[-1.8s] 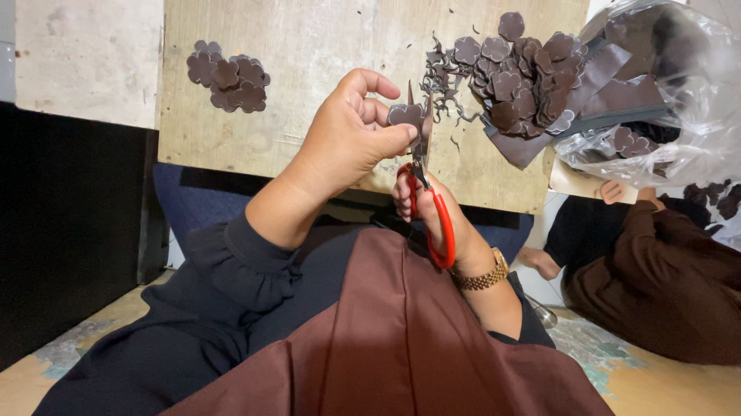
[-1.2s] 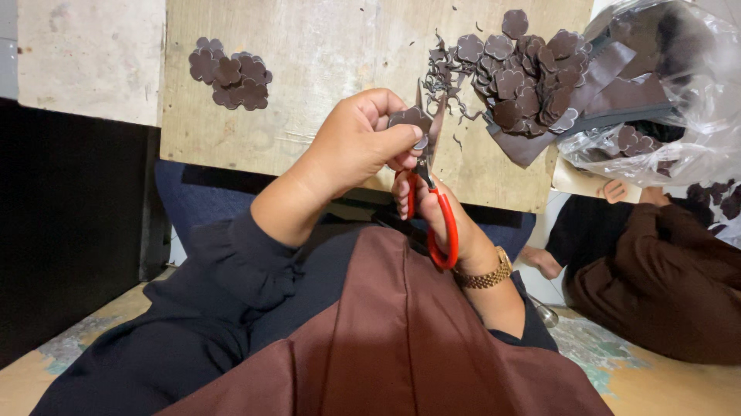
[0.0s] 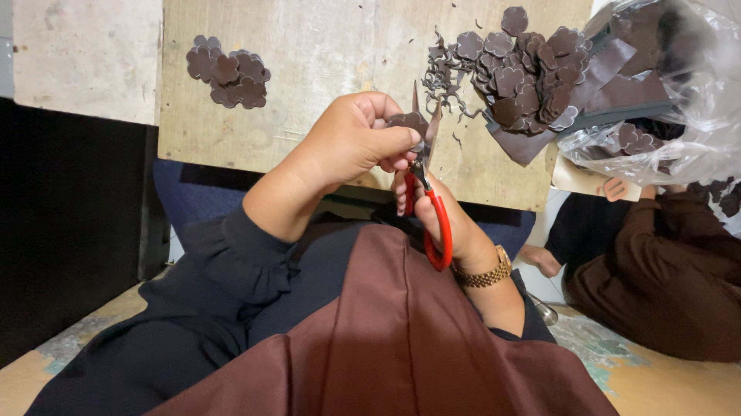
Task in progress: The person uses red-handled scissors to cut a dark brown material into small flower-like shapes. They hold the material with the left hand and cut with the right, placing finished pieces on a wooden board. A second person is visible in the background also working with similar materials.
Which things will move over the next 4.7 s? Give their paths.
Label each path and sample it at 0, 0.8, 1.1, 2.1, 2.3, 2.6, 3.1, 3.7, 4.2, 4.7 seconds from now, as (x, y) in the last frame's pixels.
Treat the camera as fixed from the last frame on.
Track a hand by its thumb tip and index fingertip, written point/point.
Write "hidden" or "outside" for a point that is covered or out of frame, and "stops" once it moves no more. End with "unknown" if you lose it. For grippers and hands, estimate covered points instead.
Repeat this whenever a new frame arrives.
dark brown flower-shaped piece: (408, 128) (414, 127) (415, 132) (420, 136) (420, 136) (418, 134) (413, 130) (414, 129) (424, 131) (420, 134)
left hand: (411, 134)/(407, 132) (419, 132)/(413, 131) (419, 136)/(415, 136) (416, 129)/(418, 126) (417, 129)/(417, 127) (419, 132)/(419, 127) (413, 126)/(413, 124) (417, 128)/(414, 124) (421, 127)/(420, 123) (416, 130)/(416, 127)
right hand: (427, 203)/(395, 172) (436, 198)/(399, 190) (435, 201)/(395, 190) (443, 201)/(398, 189) (444, 205)/(398, 192) (436, 199)/(396, 174) (437, 206)/(394, 171) (440, 192)/(403, 178) (437, 188)/(409, 185) (435, 190)/(404, 182)

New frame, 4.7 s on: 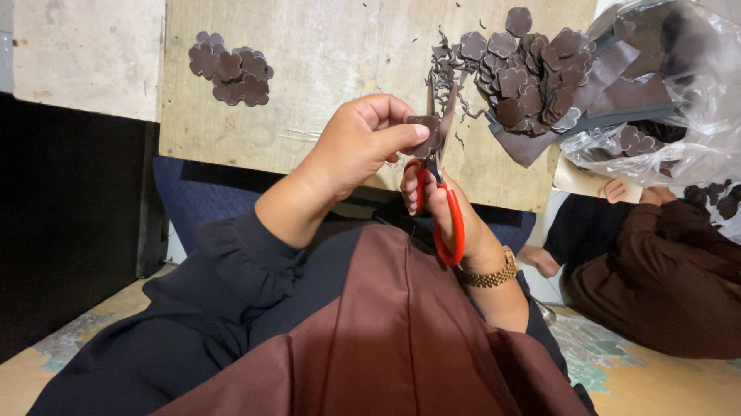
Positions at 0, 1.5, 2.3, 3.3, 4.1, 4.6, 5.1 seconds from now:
red-handled scissors: (434, 171) (432, 165) (425, 170) (423, 170) stops
dark brown flower-shaped piece: (423, 134) (418, 125) (403, 122) (401, 126) (389, 120) (394, 109) (400, 118)
left hand: (419, 130)/(418, 127) (414, 115)/(414, 119) (408, 117)/(406, 113) (409, 122)/(407, 119) (402, 121)/(400, 108) (401, 117)/(396, 113) (408, 126)/(400, 124)
right hand: (437, 190)/(405, 182) (436, 179)/(415, 190) (429, 188)/(406, 194) (428, 188)/(408, 200) (423, 188)/(409, 203) (416, 192)/(397, 185) (419, 193)/(396, 188)

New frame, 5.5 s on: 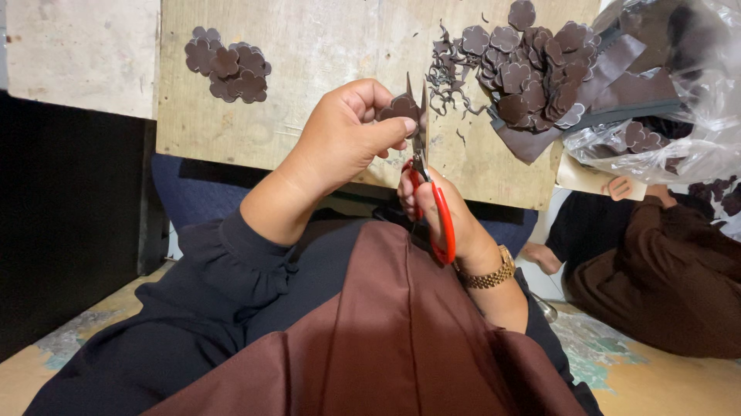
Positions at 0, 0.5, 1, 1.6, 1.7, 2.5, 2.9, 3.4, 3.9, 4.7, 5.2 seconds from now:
dark brown flower-shaped piece: (399, 114) (402, 119) (399, 119) (396, 121) (396, 121) (394, 125) (392, 125) (392, 126) (398, 126) (407, 132) (405, 128)
left hand: (407, 124)/(399, 121) (406, 131)/(402, 117) (405, 133)/(399, 118) (404, 135)/(392, 114) (403, 134)/(391, 115) (399, 138)/(388, 114) (397, 136)/(385, 112) (396, 134)/(385, 114) (402, 134)/(402, 127) (409, 140)/(407, 141) (411, 137)/(409, 135)
right hand: (423, 185)/(404, 194) (422, 197)/(398, 193) (425, 194)/(399, 189) (428, 196)/(403, 199) (429, 195)/(403, 199) (427, 205)/(394, 195) (425, 199)/(403, 203) (422, 197)/(400, 201) (422, 199)/(393, 197) (428, 209)/(389, 181) (433, 203)/(399, 196)

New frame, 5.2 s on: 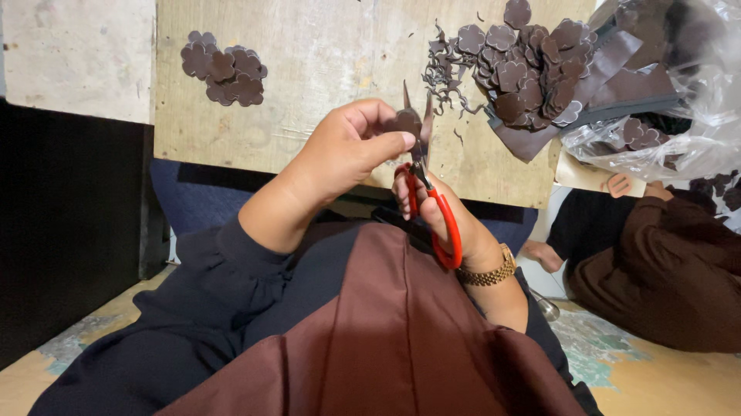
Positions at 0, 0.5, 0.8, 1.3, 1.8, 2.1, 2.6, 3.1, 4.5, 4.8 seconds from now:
dark brown flower-shaped piece: (402, 128) (404, 130) (404, 130) (409, 136) (408, 134) (406, 133) (402, 131) (390, 129) (389, 116) (390, 123)
left hand: (409, 137)/(406, 136) (403, 129)/(404, 128) (404, 130)/(407, 128) (408, 136)/(408, 133) (407, 132)/(404, 132) (405, 131)/(405, 130) (401, 122)/(406, 122) (395, 120)/(395, 122) (392, 123)/(392, 103) (393, 133)/(385, 100)
right hand: (432, 203)/(398, 196) (432, 204)/(392, 173) (428, 199)/(391, 185) (433, 192)/(396, 180) (426, 183)/(405, 191) (423, 183)/(406, 192) (420, 184)/(407, 199) (414, 183)/(406, 201) (413, 189)/(396, 191) (413, 197)/(393, 195)

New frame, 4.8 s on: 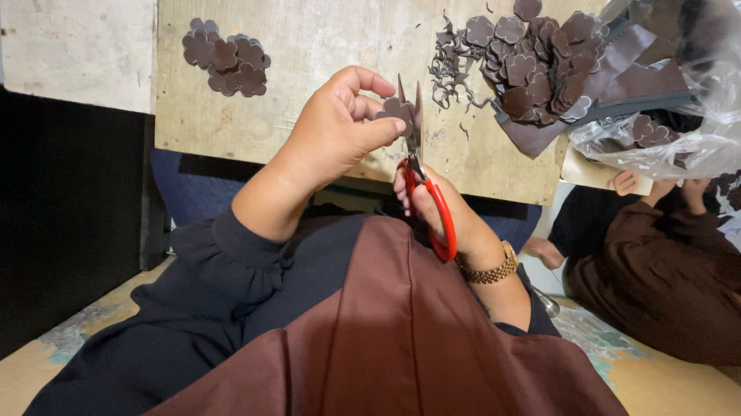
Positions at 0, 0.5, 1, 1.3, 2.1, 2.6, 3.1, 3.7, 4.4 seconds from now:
left hand: (398, 126)/(391, 93) (395, 128)/(382, 93) (392, 129)/(382, 94) (398, 125)/(387, 89) (396, 123)/(380, 93) (390, 124)/(373, 92) (391, 135)/(377, 99) (391, 129)/(374, 98) (401, 135)/(389, 110)
right hand: (418, 192)/(396, 190) (418, 191)/(396, 195) (418, 191)/(400, 198) (422, 190)/(399, 193) (424, 186)/(405, 200) (420, 187)/(405, 203) (419, 204)/(394, 197) (422, 193)/(404, 202) (423, 198)/(396, 195)

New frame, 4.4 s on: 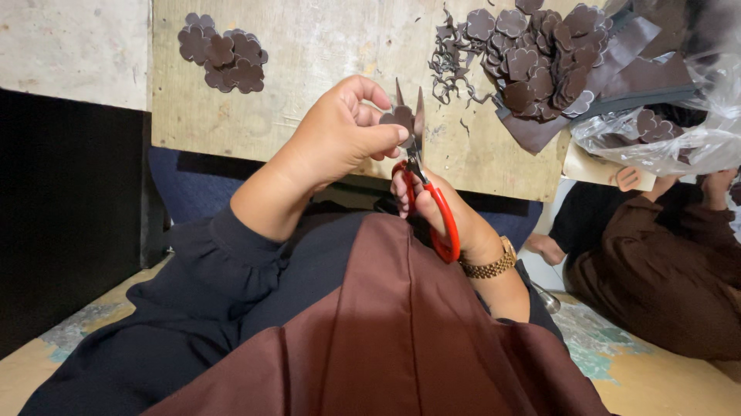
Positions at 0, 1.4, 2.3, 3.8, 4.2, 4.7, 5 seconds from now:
dark brown flower-shaped piece: (398, 124) (413, 133) (412, 132) (398, 125) stops
left hand: (401, 131)/(389, 106) (411, 140)/(408, 131) (413, 138)/(407, 132) (401, 120)/(403, 117) stops
right hand: (423, 195)/(396, 192) (435, 186)/(396, 168) (430, 184)/(408, 189) (423, 182)/(406, 193) (418, 182)/(402, 190) stops

